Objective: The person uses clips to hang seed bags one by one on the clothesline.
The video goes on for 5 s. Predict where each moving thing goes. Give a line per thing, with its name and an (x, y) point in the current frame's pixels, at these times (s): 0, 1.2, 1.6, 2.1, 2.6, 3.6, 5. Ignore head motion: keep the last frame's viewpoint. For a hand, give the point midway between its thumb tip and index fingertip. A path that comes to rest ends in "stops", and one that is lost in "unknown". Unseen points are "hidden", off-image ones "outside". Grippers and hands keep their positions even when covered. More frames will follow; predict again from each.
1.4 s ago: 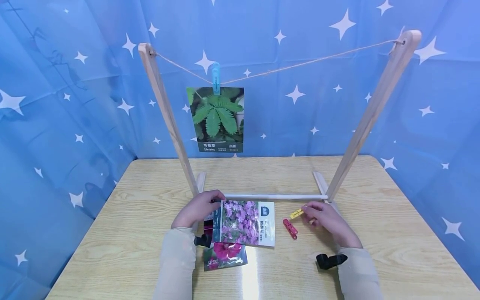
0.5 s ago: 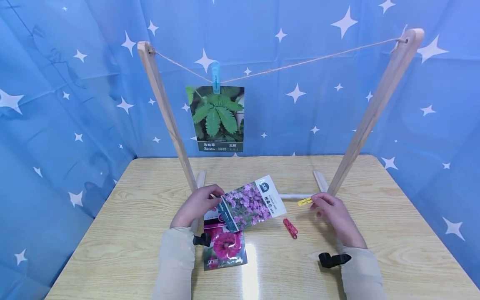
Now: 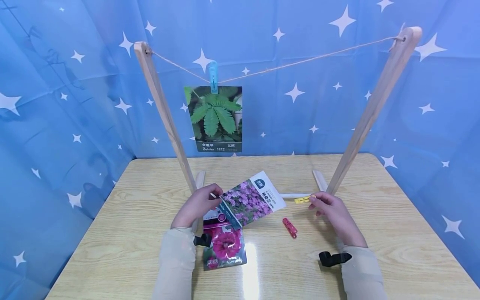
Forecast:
purple flower seed packet: (250, 201) (251, 194) (253, 190) (254, 182) (255, 180) (257, 173) (263, 162)
yellow clothespin: (303, 200) (306, 195) (308, 192) (315, 186) (320, 183) (325, 180) (334, 178)
left hand: (228, 199) (228, 198) (230, 195) (232, 190) (232, 188) (233, 183) (235, 176)
right hand: (317, 199) (321, 197) (323, 194) (330, 188) (334, 186) (342, 183) (350, 180)

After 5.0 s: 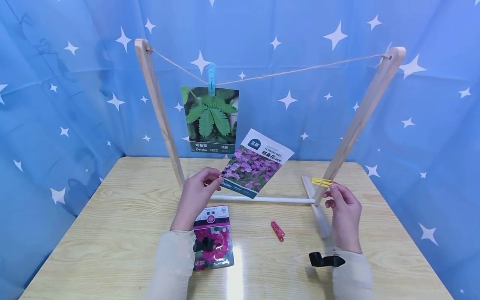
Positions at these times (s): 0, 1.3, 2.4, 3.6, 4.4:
purple flower seed packet: (255, 164) (264, 150) (269, 133) (270, 129) (268, 126)
yellow clothespin: (323, 182) (322, 182) (314, 185) (300, 172) (298, 142)
left hand: (228, 177) (237, 169) (243, 155) stops
right hand: (336, 185) (337, 180) (330, 187) (313, 173) (312, 143)

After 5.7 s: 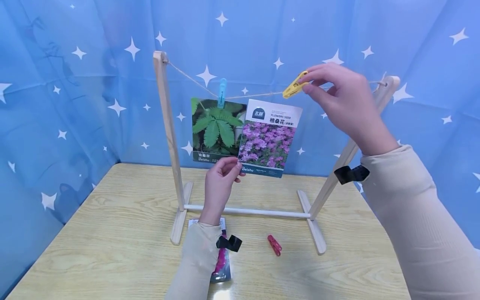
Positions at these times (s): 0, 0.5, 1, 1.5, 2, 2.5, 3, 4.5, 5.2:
yellow clothespin: (296, 85) (292, 81) (287, 88) (283, 92) (281, 97) (281, 95) (281, 97) stops
right hand: (308, 85) (303, 78) (298, 81) (293, 84) (291, 89) (290, 91) (289, 91) (300, 103) (308, 133)

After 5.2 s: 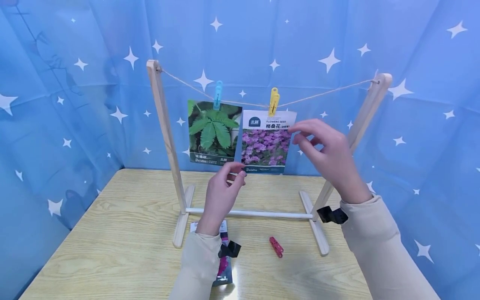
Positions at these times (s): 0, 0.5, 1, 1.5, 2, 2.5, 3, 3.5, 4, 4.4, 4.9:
left hand: (251, 169) (259, 184) (261, 196) (250, 202) (236, 202) (226, 203) (217, 206) (215, 208) (218, 212) (221, 215) (223, 220)
right hand: (300, 133) (300, 154) (294, 178) (293, 195) (292, 202) (293, 203) (290, 209) (287, 215) (285, 223) (283, 227) (282, 231)

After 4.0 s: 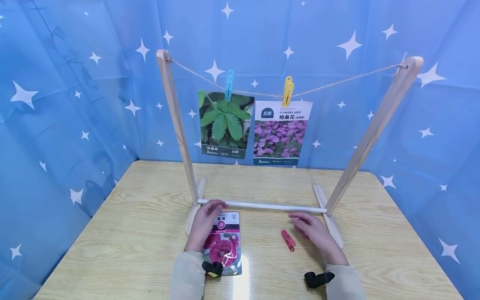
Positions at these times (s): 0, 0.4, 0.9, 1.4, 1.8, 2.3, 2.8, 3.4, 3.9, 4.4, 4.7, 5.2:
magenta flower seed packet: (223, 243) (223, 243) (223, 243) (224, 245) (228, 248) (237, 250) (246, 253) (247, 254) (252, 249) (254, 243) (255, 241) (253, 239)
red clothespin: (288, 240) (288, 240) (288, 240) (288, 240) (288, 241) (289, 242) (290, 237) (293, 235) (295, 233) (296, 230) stops
left hand: (229, 205) (233, 208) (234, 213) (238, 220) (238, 220) (239, 220) (242, 219) (241, 224) (238, 229) (238, 227) stops
right hand: (297, 218) (295, 222) (294, 226) (291, 229) (291, 232) (292, 234) (294, 232) (301, 236) (305, 234) (305, 232) stops

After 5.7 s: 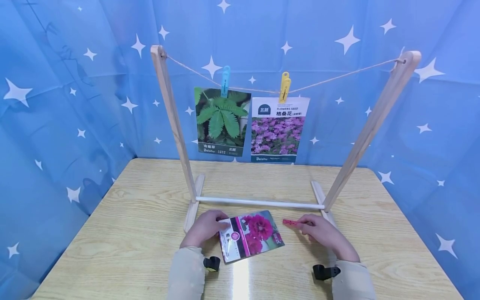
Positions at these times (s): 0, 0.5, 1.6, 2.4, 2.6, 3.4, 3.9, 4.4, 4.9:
magenta flower seed packet: (250, 236) (250, 236) (251, 233) (255, 230) (256, 228) (262, 220) (265, 216) (267, 208) (269, 202)
red clothespin: (293, 224) (296, 227) (296, 217) (301, 210) (301, 209) (306, 205) (307, 203) (309, 201) (313, 200)
left hand: (235, 223) (235, 223) (235, 218) (237, 217) (237, 217) (241, 215) (241, 213) (243, 208) (244, 207)
right hand: (304, 226) (307, 224) (308, 217) (313, 208) (314, 207) (319, 203) (321, 202) (324, 200) (325, 200)

